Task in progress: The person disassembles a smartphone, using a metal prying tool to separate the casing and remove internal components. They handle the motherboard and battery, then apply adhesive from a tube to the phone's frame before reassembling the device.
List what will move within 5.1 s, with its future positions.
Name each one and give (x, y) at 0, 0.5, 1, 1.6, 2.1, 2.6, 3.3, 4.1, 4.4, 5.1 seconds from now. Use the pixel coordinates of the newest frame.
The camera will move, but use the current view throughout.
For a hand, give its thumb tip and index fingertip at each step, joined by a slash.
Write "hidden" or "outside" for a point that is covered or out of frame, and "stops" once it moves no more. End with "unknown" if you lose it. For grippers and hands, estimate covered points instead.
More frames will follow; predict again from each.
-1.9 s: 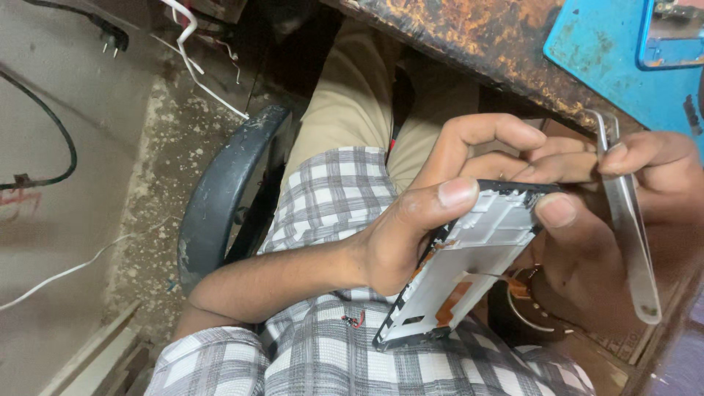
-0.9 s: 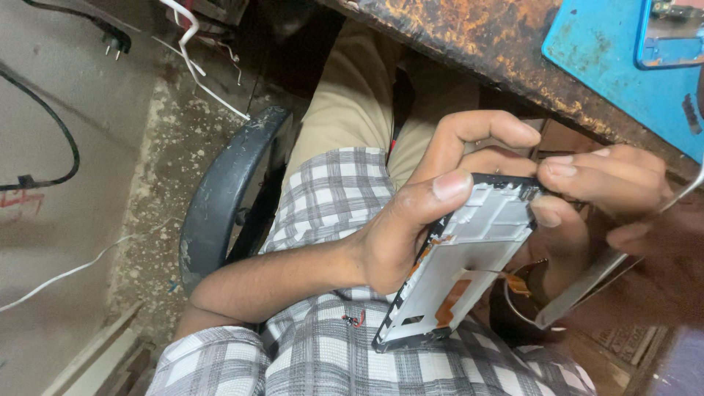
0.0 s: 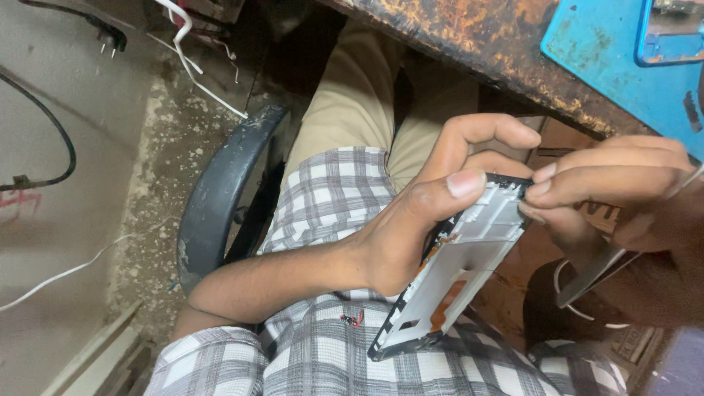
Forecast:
black-rimmed phone frame with orange flex cable: (453, 264) (453, 262) (453, 263) (450, 262) (462, 256) (467, 258) (454, 259) (497, 231) (503, 248) (463, 244)
curved metal tweezers: (616, 251) (603, 262) (613, 263) (585, 274) (588, 300) (639, 234) (616, 218) (590, 212) (588, 221) (623, 221)
left hand: (463, 179)/(512, 147) (457, 174)/(509, 138) (459, 172)/(509, 142) (451, 165)/(500, 148) (437, 175)/(496, 156) (433, 187)/(488, 148) (415, 154)/(480, 139) (466, 162)/(559, 129) (478, 200)/(567, 131) (482, 167)/(568, 132)
right hand: (530, 206)/(554, 189) (522, 205)/(552, 181) (537, 202)/(554, 183) (511, 227)/(537, 213) (524, 245)/(553, 233) (554, 202)/(642, 154) (553, 175)/(609, 149) (571, 182)/(623, 162) (569, 202)/(626, 189) (543, 186)/(615, 159)

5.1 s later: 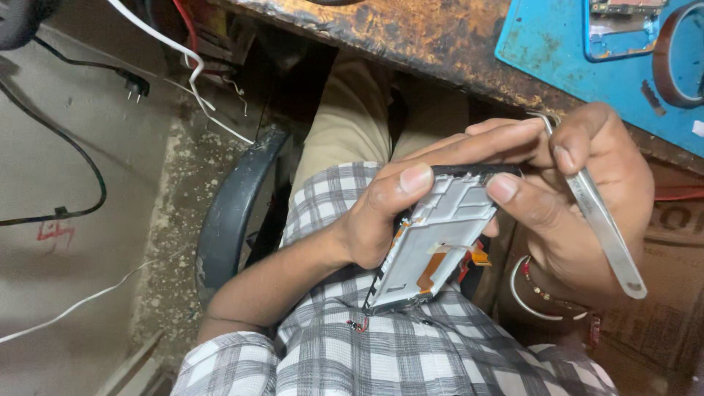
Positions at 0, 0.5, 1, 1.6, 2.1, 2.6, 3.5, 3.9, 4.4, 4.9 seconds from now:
black-rimmed phone frame with orange flex cable: (433, 236) (440, 229) (417, 200) (406, 209) (379, 193) (380, 164) (398, 185) (412, 195) (434, 213) (446, 194)
curved metal tweezers: (592, 205) (552, 175) (633, 182) (665, 193) outside (494, 4) stops
green motherboard with pink shield: (627, 6) (627, 6) (627, 6) (627, 6) (627, 6) outside outside (575, 97) (564, 121) (540, 149)
left hand: (425, 171)/(515, 132) (413, 141)/(509, 103) (369, 88)/(464, 52) (341, 86)/(441, 48) (302, 79)/(392, 46) (294, 69)/(380, 46) (328, 98)/(406, 86) (350, 108)/(419, 110) (387, 119)/(444, 130) (413, 121)/(465, 136)
right hand: (502, 180)/(559, 151) (491, 159)/(536, 134) (636, 144)/(641, 137) outside/(684, 138) (485, 18)/outside (618, 48)/(663, 29) outside (574, 129)/(615, 132) (569, 150)/(611, 144) (555, 173)/(592, 157)

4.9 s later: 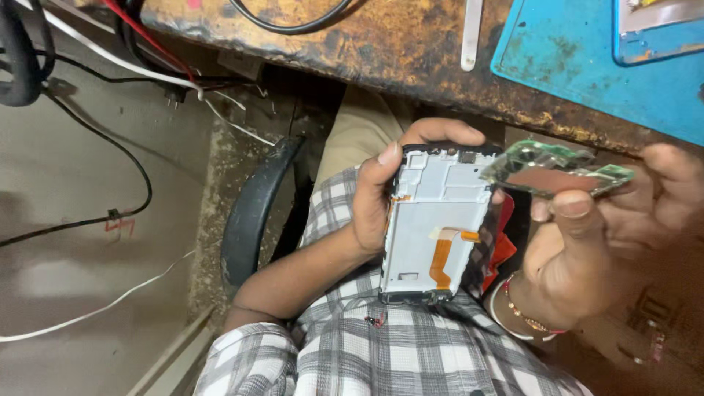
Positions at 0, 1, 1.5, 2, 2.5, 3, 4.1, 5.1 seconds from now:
black-rimmed phone frame with orange flex cable: (438, 225) (449, 220) (465, 218) (484, 218) (466, 216) (463, 222) (470, 182) (436, 177)
green motherboard with pink shield: (556, 174) (467, 183) (485, 183) (503, 183) (477, 173) (477, 180) (488, 178) (457, 153)
left hand: (400, 148)/(465, 159) (412, 164)/(471, 161) (433, 183)/(479, 158) (479, 194)/(496, 152) (461, 174)/(481, 138) (459, 182)/(475, 154) (466, 169)/(480, 135) (441, 148)/(455, 120)
right hand: (574, 201)/(625, 183) (497, 203)/(529, 168) (504, 195)/(550, 173) (524, 196)/(572, 174) (478, 210)/(539, 163) (524, 200)/(562, 140) (499, 167)/(515, 123) (465, 164)/(474, 123)

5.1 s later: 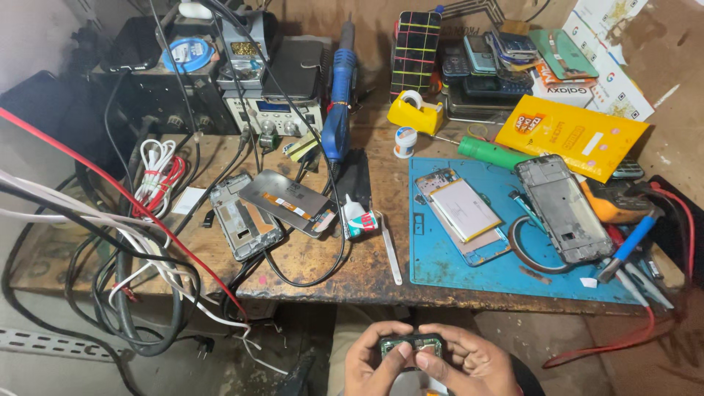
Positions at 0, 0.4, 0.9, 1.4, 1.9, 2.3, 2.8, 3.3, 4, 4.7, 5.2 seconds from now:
black-rimmed phone frame with orange flex cable: (411, 374) (415, 385) (408, 351) (421, 381) (451, 394) (466, 377) (479, 326) (474, 329) (479, 317) (441, 333) (444, 342)
green motherboard with pink shield: (411, 350) (411, 353) (408, 344) (418, 341) (449, 352) (471, 339) (485, 304) (479, 306) (487, 285) hidden hidden
left hand: (404, 349)/(407, 331) (405, 347)/(413, 339) (398, 340)/(407, 336) (408, 347)/(395, 314) (379, 127)/(342, 78) (433, 174)/(430, 152) (473, 349)/(479, 306) (477, 353)/(472, 302) (513, 359)/(479, 273) (385, 331)/(477, 315) (384, 338)/(478, 352)
right hand: (427, 360)/(425, 332) (427, 364)/(426, 334) (423, 347)/(422, 327) (436, 353)/(433, 326) (462, 360)/(461, 331) (481, 344)/(482, 315) (494, 319)/(508, 291) (489, 322)/(503, 293) (495, 300)/(508, 272) outside/(609, 352) (610, 384)/(603, 345)

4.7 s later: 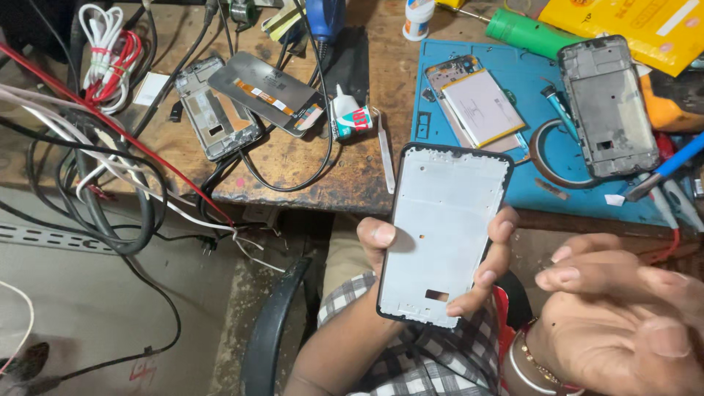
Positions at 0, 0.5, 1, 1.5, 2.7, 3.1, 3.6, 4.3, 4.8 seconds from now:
black-rimmed phone frame with orange flex cable: (442, 235) (443, 246) (451, 256) (426, 248) (446, 238) (445, 252) (437, 276) (408, 271) (415, 271)
green motherboard with pink shield: hidden hidden hidden hidden (453, 207) (452, 215) (441, 228) (407, 210) (415, 210)
left hand: (374, 229)/(491, 217) (373, 237)/(483, 258) (426, 267)/(482, 181) (401, 263)/(446, 176) (475, 280)/(447, 193) (475, 296)/(422, 184) (431, 284)/(406, 206) (402, 270)/(376, 198) (409, 268)/(385, 198)
right hand: (678, 342)/(644, 266) (637, 301)/(642, 259) (524, 219)/(544, 188) (615, 249)/outside (464, 224)/(469, 202) (461, 226)/(450, 207) (457, 238)/(445, 216) outside (697, 147)/(612, 94)

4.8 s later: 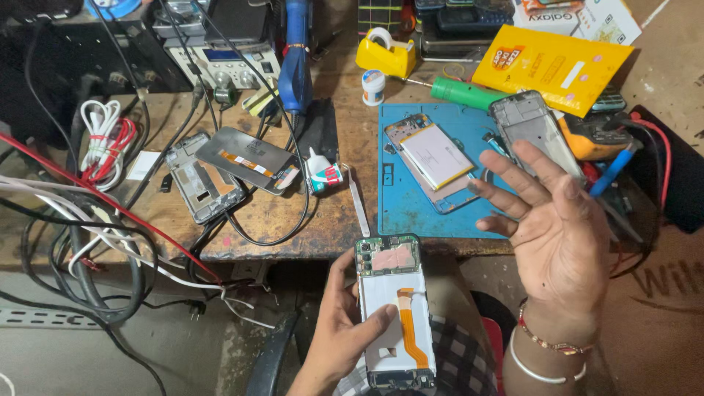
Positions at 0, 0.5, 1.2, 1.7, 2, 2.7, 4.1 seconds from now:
green motherboard with pink shield: (388, 256) (389, 252) (392, 270) (388, 274) (385, 269) (385, 270) (398, 265)
bare grey phone frame: (538, 141) (538, 141) (535, 158) (533, 166) (611, 172) (611, 221) (494, 212)
left hand: (389, 310)/(362, 249) (389, 307)/(365, 247) (398, 318)/(369, 261) (392, 322)/(365, 266) (390, 317)/(363, 262) (389, 316)/(360, 262) (400, 317)/(370, 263)
right hand: (575, 186)/(519, 148) (571, 191)/(524, 154) (651, 242)/(665, 223) (514, 198)/(568, 166) (644, 202)/(594, 178) (695, 284)/(587, 212) (467, 302)/(483, 247)

